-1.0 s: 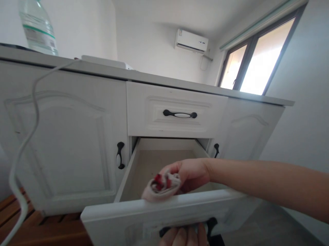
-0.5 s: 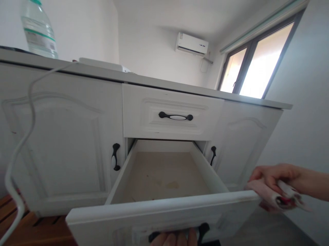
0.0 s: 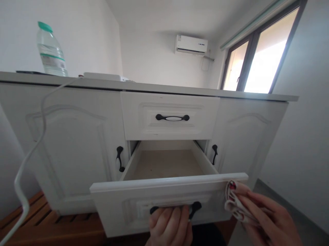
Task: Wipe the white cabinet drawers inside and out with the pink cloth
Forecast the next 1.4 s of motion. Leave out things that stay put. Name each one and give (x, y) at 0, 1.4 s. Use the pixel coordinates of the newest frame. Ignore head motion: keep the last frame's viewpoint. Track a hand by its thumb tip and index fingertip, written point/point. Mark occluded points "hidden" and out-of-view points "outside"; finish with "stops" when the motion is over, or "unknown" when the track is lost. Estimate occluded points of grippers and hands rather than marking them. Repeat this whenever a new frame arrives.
pink cloth: (238, 202) (137, 144)
white drawer with black handle: (174, 206) (170, 157)
left hand: (185, 221)/(188, 210) (172, 167)/(174, 159)
right hand: (243, 209)/(238, 191) (129, 155)/(118, 155)

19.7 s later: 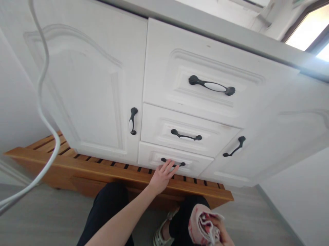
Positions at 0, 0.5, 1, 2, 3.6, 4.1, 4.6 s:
pink cloth: hidden (201, 159) (139, 148) (175, 155) (169, 174) (192, 176) (183, 209)
left hand: (169, 175)/(178, 167) (149, 209)/(162, 191) (144, 244)/(150, 232) (145, 233)/(149, 228) (143, 235)/(147, 232) (145, 241)/(149, 235) unknown

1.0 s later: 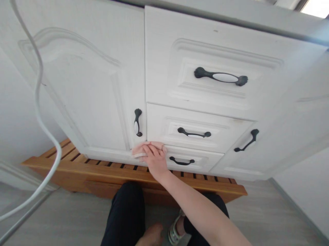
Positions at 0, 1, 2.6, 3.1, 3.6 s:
pink cloth: (147, 149) (184, 154) (178, 172) (202, 173) (196, 207)
left hand: (161, 241)/(165, 229) (160, 230)/(164, 226) (159, 233)/(162, 229) (161, 238)/(165, 233) unknown
right hand: (143, 159)/(143, 159) (186, 160)/(183, 151) (182, 175)/(180, 173) (205, 175)/(203, 173) (200, 204)/(195, 198)

